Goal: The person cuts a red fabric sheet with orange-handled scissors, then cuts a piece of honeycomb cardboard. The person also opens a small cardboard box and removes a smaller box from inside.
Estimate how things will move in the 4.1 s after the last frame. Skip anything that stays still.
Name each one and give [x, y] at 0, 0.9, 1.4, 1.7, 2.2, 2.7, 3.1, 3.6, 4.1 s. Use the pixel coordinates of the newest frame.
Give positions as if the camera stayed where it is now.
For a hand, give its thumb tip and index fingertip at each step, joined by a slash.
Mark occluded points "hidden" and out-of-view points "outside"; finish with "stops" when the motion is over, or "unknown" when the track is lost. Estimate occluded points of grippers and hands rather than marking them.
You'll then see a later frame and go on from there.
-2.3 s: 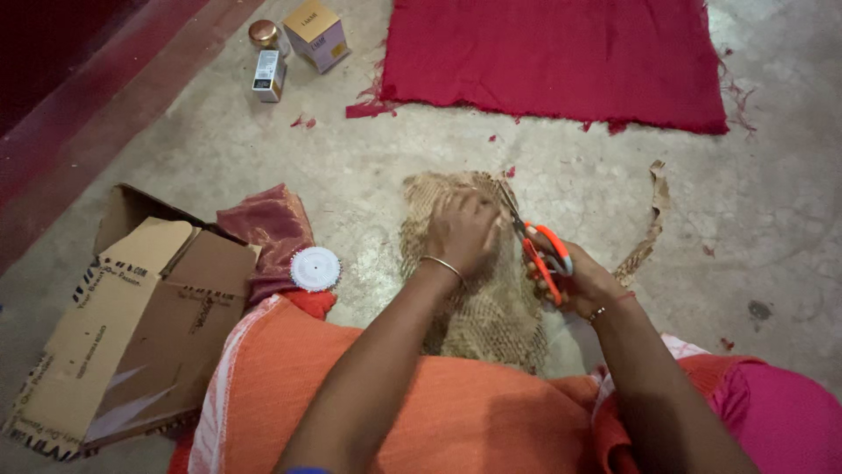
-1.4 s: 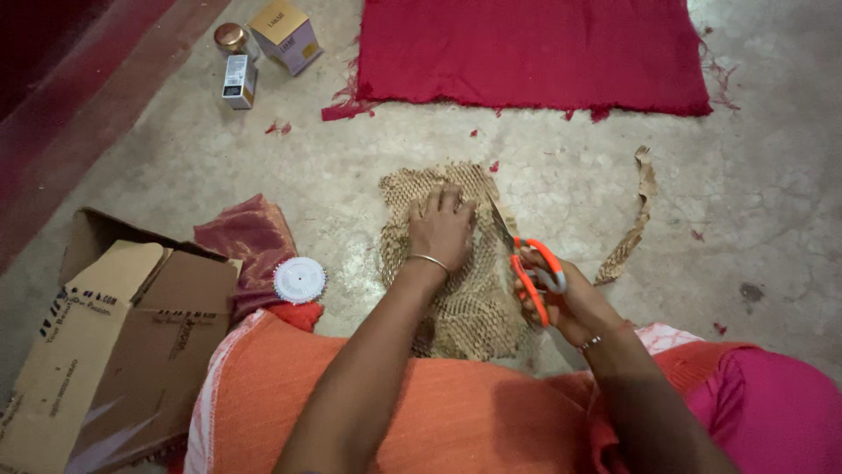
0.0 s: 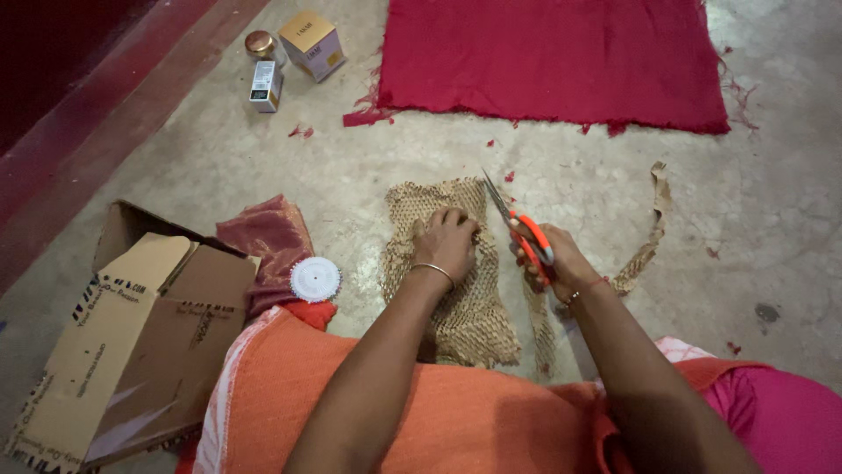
orange-handled scissors: [517, 226] [580, 231] [560, 285] [559, 288] [555, 289] [540, 277] [550, 278] [544, 278] [533, 275]
honeycomb cardboard sheet: [447, 270] [454, 258] [398, 225] [396, 214] stops
left hand: [467, 245]/[474, 225] [479, 285]/[471, 233] [440, 239]/[430, 207] [466, 255]/[443, 207] [466, 247]/[437, 204] [471, 243]/[439, 199] [487, 249]/[474, 221] [479, 251]/[476, 241] [478, 257]/[474, 247]
right hand: [519, 223]/[519, 242] [578, 227]/[578, 235] [576, 303]/[562, 294] [572, 298]/[568, 303] [560, 292]/[566, 303] [549, 282]/[545, 285] [566, 281]/[549, 284] [553, 282]/[548, 289] [537, 284]/[538, 288]

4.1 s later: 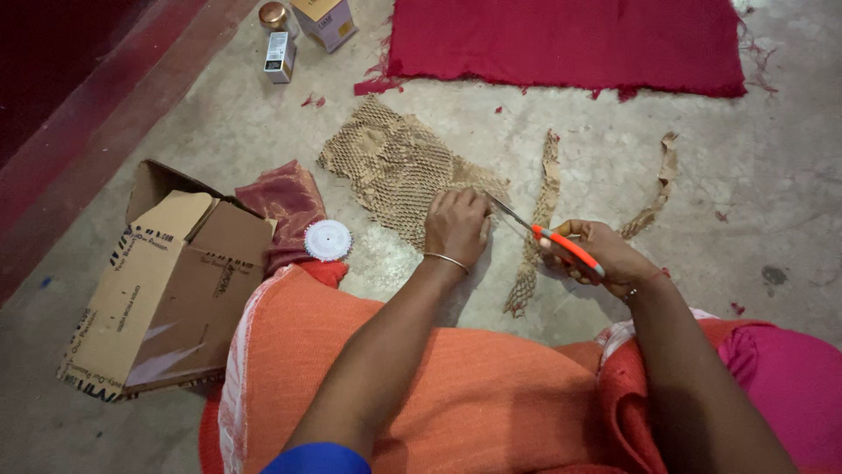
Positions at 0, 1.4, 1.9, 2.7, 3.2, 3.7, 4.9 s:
orange-handled scissors: [542, 234] [531, 238] [519, 233] [512, 231] [505, 223] [496, 214] [510, 232]
honeycomb cardboard sheet: [410, 179] [421, 187] [424, 186] [422, 189] [424, 189] [422, 194] [444, 218]
left hand: [488, 220]/[484, 210] [464, 224]/[437, 175] [473, 218]/[435, 172] [473, 228]/[435, 177] [476, 232]/[438, 179] [480, 242]/[443, 183] [466, 224]/[431, 164]
right hand: [546, 243]/[547, 247] [532, 243]/[539, 253] [513, 237]/[524, 247] [507, 234]/[519, 251] [498, 226]/[509, 236] [490, 218]/[505, 229] [503, 234]/[518, 255]

